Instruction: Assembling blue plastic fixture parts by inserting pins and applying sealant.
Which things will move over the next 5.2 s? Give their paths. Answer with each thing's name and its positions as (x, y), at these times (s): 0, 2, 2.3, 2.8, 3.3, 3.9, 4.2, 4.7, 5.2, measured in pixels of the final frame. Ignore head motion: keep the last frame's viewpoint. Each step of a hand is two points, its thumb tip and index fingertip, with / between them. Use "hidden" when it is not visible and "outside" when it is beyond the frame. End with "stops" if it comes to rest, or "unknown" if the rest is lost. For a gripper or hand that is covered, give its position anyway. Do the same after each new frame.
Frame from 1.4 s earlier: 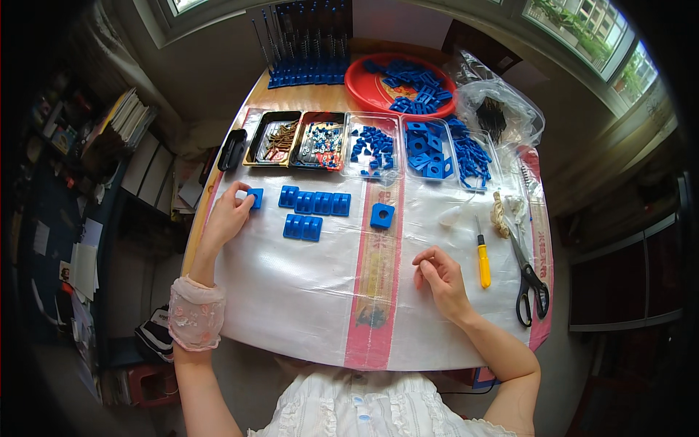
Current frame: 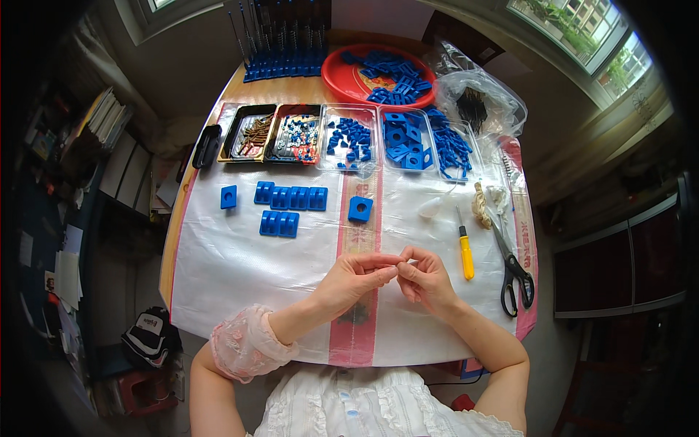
left hand: (393, 272)/(402, 262) (385, 276)/(394, 271) (385, 276)/(393, 272) (389, 275)/(395, 270) (381, 286)/(393, 276) (383, 295)/(392, 287) (385, 293)/(390, 288) (384, 290)/(391, 286) (390, 278)/(395, 274)
right hand: (400, 263)/(400, 268) (392, 275)/(395, 279) (393, 276)/(395, 281) (399, 271)/(400, 281) (400, 278)/(401, 293) (396, 288)/(393, 303) (396, 289)/(390, 304) (395, 287)/(392, 304) (400, 279)/(396, 298)

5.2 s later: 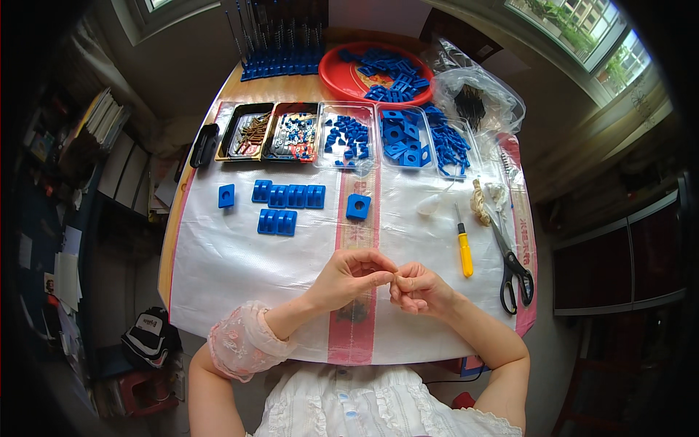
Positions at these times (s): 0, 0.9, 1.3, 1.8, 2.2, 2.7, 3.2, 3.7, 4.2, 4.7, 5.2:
blue square plate with round hole: (358, 204) (358, 204) (358, 204) (358, 204) (358, 204) (358, 204) (359, 206) (364, 202) (399, 249) (396, 258) (383, 244)
left hand: (389, 276)/(393, 272) (390, 277)/(397, 274) (388, 277)/(395, 275) (386, 278)/(394, 276) (386, 268)/(389, 273) (370, 247)/(377, 241) (356, 221)/(357, 198) (359, 222)/(364, 190) (388, 257)/(388, 242) (385, 256)/(398, 257) (371, 239)/(386, 246)
right hand: (399, 277)/(395, 296) (398, 278)/(397, 287) (395, 281)/(395, 290) (396, 279)/(395, 288) (393, 278)/(393, 286) (401, 266)/(394, 269) (393, 261)/(389, 260) (395, 260)/(390, 257) (411, 243)/(407, 250) (406, 249)/(404, 254) (467, 208)/(476, 196)

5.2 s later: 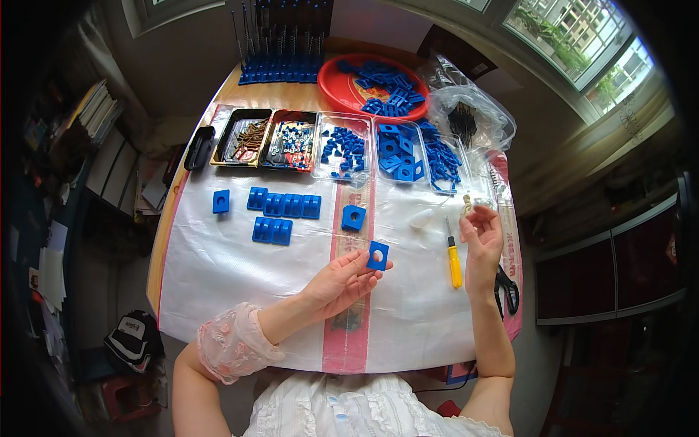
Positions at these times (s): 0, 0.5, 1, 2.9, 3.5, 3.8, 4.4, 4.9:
small white glue bottle: (423, 220) (423, 220) (480, 228) (458, 248) stops
right hand: (458, 222)/(467, 210) (423, 226)/(430, 209) (488, 228)/(475, 221) (457, 239)/(464, 247) stops

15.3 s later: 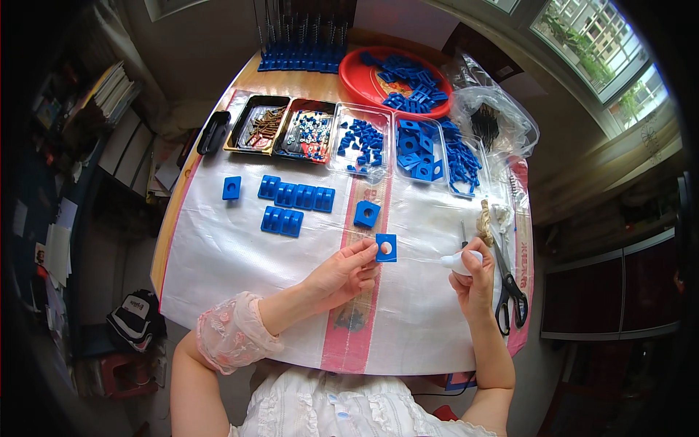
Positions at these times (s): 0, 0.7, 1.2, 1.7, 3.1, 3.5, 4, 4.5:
small white glue bottle: (463, 261) (465, 261) (464, 262) (464, 262) (475, 217) (439, 208) (437, 213) (437, 214)
right hand: (463, 253)/(470, 261) (466, 251)/(471, 261) (465, 252)/(470, 261) (467, 250)/(471, 260) (462, 225)/(466, 215) (432, 218)/(442, 205) (432, 221)/(441, 208) (443, 222)/(456, 208)

